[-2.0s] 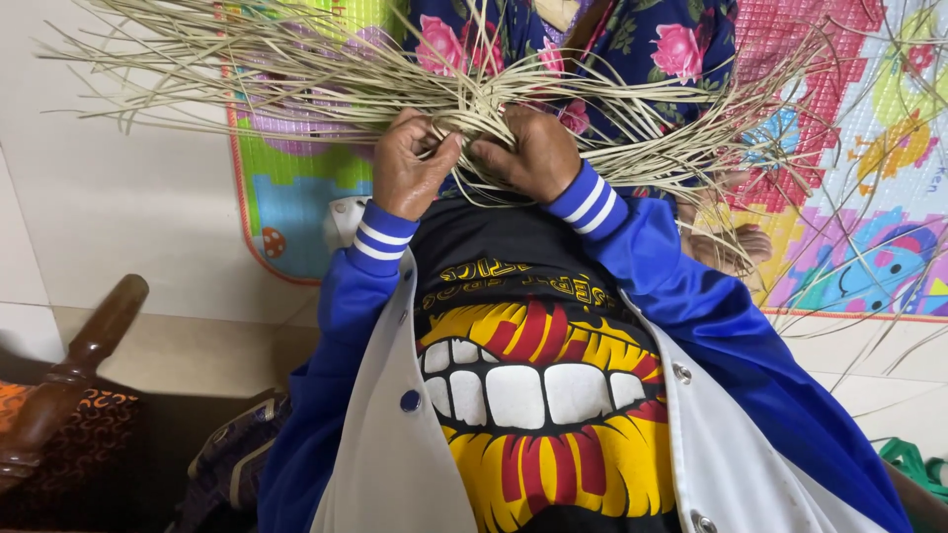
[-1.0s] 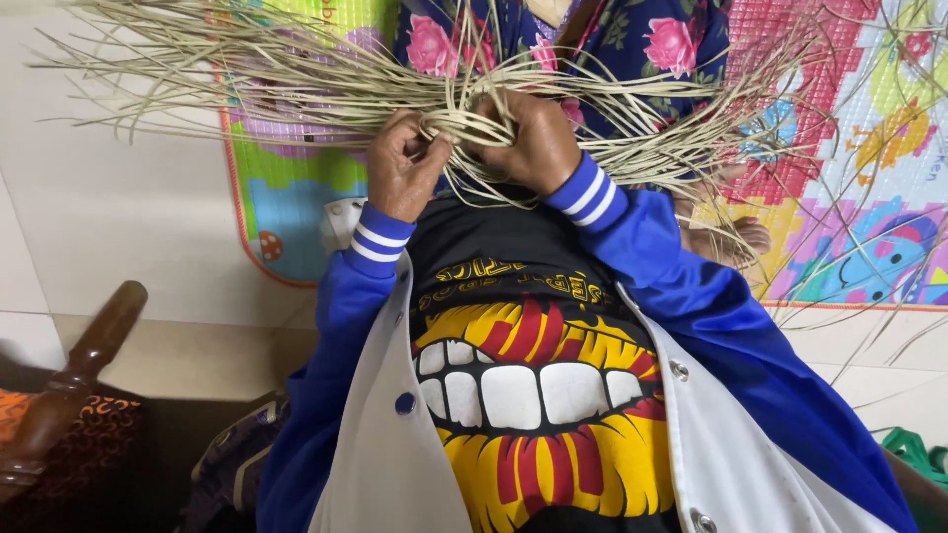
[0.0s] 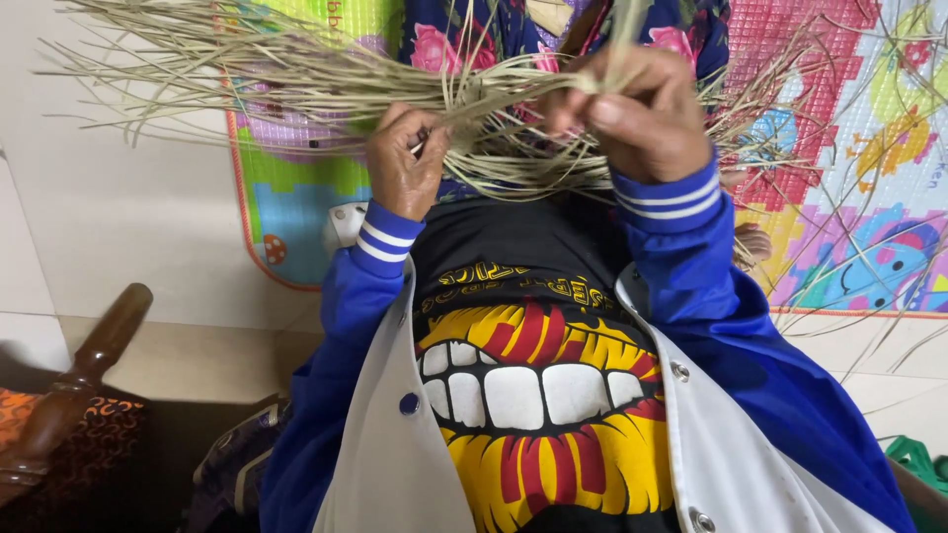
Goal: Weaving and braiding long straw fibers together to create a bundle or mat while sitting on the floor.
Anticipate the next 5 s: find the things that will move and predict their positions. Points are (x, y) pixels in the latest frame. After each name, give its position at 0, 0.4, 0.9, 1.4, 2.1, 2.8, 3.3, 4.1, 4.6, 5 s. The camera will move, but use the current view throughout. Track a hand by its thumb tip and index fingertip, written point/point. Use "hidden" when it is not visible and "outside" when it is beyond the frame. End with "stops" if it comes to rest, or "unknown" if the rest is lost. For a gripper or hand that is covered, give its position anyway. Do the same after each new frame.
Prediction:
partly woven straw bundle: (462, 121) (447, 110) (449, 107) (459, 123) (454, 122) (449, 138) (453, 143) (464, 149) (449, 133) (478, 117)
left hand: (450, 131)/(448, 128) (434, 125)/(420, 149) (444, 133)/(420, 151) outside/(235, 3) (420, 176)/(412, 155) (432, 175)/(425, 175) (434, 181)/(433, 177) (447, 179)/(434, 164) (440, 149)/(437, 155) (450, 140)/(448, 154)
right hand: (588, 109)/(580, 101) outside (453, 167)/(463, 137) (471, 167)/(476, 153) (470, 164)/(478, 154) (468, 143)/(434, 90) (467, 148)/(448, 137) (480, 158)/(466, 129) (471, 139)/(459, 69) (470, 185)/(483, 142)

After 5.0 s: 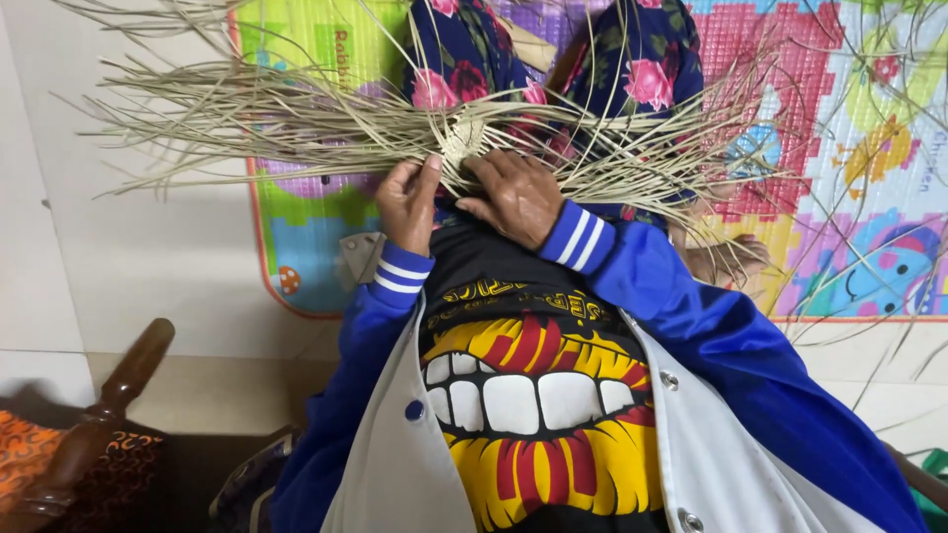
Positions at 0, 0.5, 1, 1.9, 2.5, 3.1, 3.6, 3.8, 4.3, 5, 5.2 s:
partly woven straw bundle: (462, 139) (453, 143) (438, 141) (460, 155) (443, 156) (438, 158) (441, 168) (439, 166) (433, 164) (451, 144) (443, 153)
left hand: (438, 162)/(438, 175) (432, 155)/(434, 177) (441, 166)/(439, 177) (447, 171)/(438, 156) (429, 221)/(426, 218) (432, 179)/(430, 177) (431, 181)/(426, 192) (427, 184)/(427, 195) (424, 190)/(422, 194) (429, 189)/(431, 183) (429, 189)/(433, 186)
right hand: (458, 201)/(468, 161) (618, 197)/(642, 207) (451, 168)/(429, 152) (341, 387)/(329, 375) (451, 165)/(436, 153) (433, 155)/(427, 141) (412, 127)/(417, 128) (429, 157)/(432, 154) (431, 169)/(432, 164) (433, 205)/(435, 199) (440, 187)/(445, 172)

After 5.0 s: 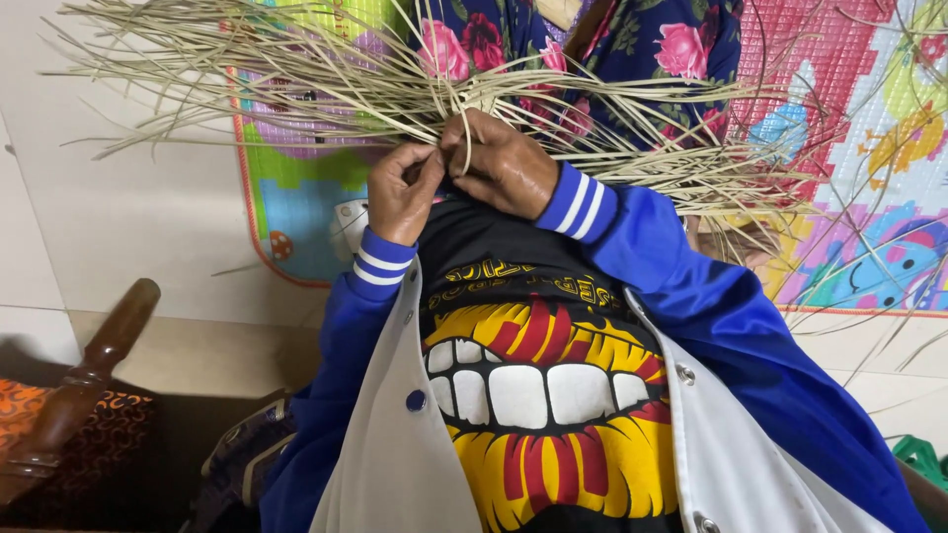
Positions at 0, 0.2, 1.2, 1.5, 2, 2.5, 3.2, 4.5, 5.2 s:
partly woven straw bundle: (468, 113) (460, 122) (474, 116) (472, 111) (457, 120) (451, 113) (471, 110) (448, 117) (460, 108)
left hand: (439, 161)/(441, 154) (440, 160)/(443, 157) (450, 163)/(451, 160) (450, 155)/(445, 165) (448, 164)/(451, 163) (447, 162)/(448, 155) (455, 139)/(455, 135) (466, 144)/(461, 136) (467, 131)/(463, 129)
right hand: (447, 180)/(449, 174) (459, 162)/(465, 146) (459, 168)/(468, 164) (416, 185)/(443, 183) (458, 136)/(461, 138) (452, 141)/(447, 133) (469, 164)/(469, 143) (443, 131)/(440, 123) (450, 127)/(478, 114)

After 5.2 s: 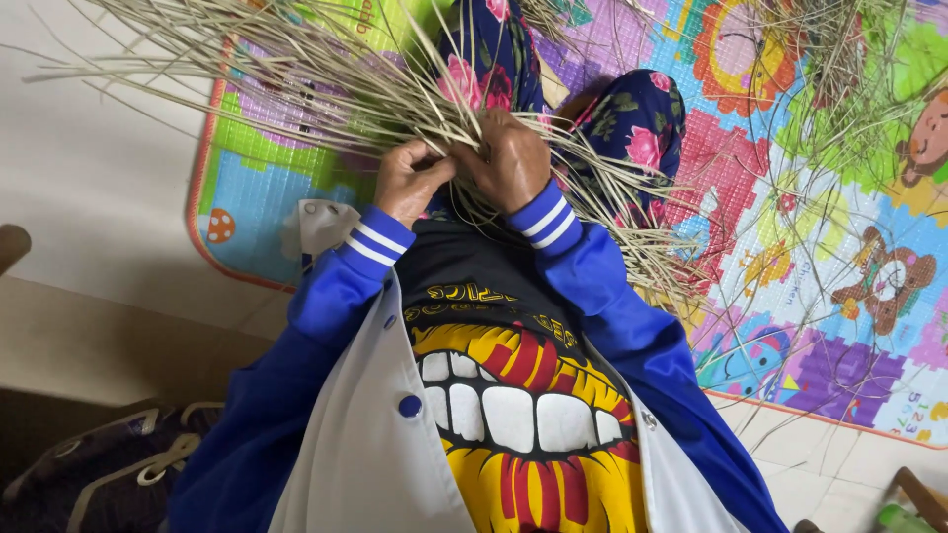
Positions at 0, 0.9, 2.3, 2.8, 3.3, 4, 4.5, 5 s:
partly woven straw bundle: (462, 136) (467, 136) (465, 136) (462, 137) (469, 143) (481, 147) stops
right hand: (452, 150)/(480, 146) (457, 179)/(467, 161) (439, 160)/(442, 152) (451, 171)/(462, 152) (496, 158)/(506, 146) (465, 188)/(470, 199) (465, 189)/(471, 184) (475, 157)/(478, 162)

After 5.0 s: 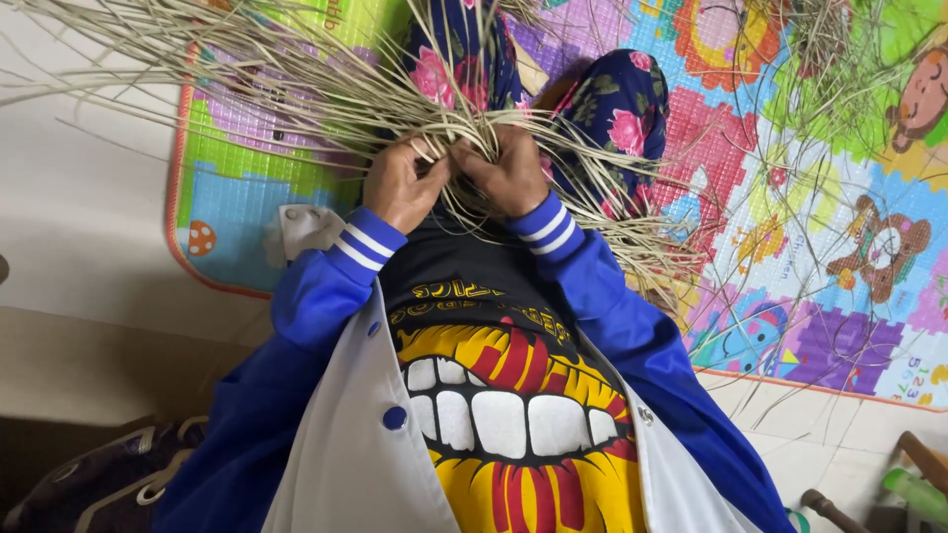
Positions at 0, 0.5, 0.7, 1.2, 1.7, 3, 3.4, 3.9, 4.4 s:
partly woven straw bundle: (459, 136) (448, 136) (450, 137) (454, 139) (457, 143) (442, 159) (444, 157) (454, 162) (473, 157)
left hand: (453, 154)/(448, 158) (432, 159)/(428, 140) (430, 163)/(432, 146) (424, 164)/(421, 146) (440, 154)/(441, 163) outside (357, 153)/(347, 138) (417, 188)/(418, 178) (436, 180)/(439, 175)
right hand: (454, 153)/(458, 157) (455, 156)/(452, 128) (439, 159)/(441, 139) (456, 159)/(456, 145) (454, 182)/(458, 171) (456, 196)/(454, 179) (440, 193)/(455, 196) (446, 220)/(465, 204) (529, 205)/(536, 170)

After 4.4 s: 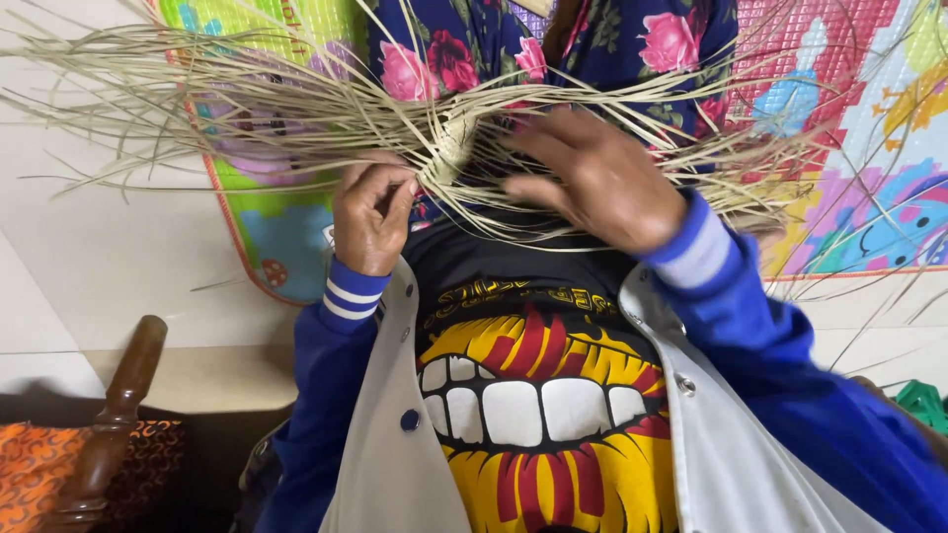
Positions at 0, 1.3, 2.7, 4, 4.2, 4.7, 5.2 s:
partly woven straw bundle: (449, 139) (437, 166) (445, 145) (436, 143) (438, 141) (447, 142) (424, 146)
left hand: (416, 178)/(418, 172) (412, 198)/(403, 186) (351, 107)/(353, 130) (440, 166)/(421, 172) (445, 162)/(428, 166) (425, 169)/(414, 159) (417, 219)/(380, 194)
right hand: (503, 189)/(509, 141) (454, 144)/(448, 154) (440, 210)/(463, 206) (446, 173)/(442, 156) (444, 188)/(446, 179) (336, 291)/(293, 292) (427, 142)/(431, 145)

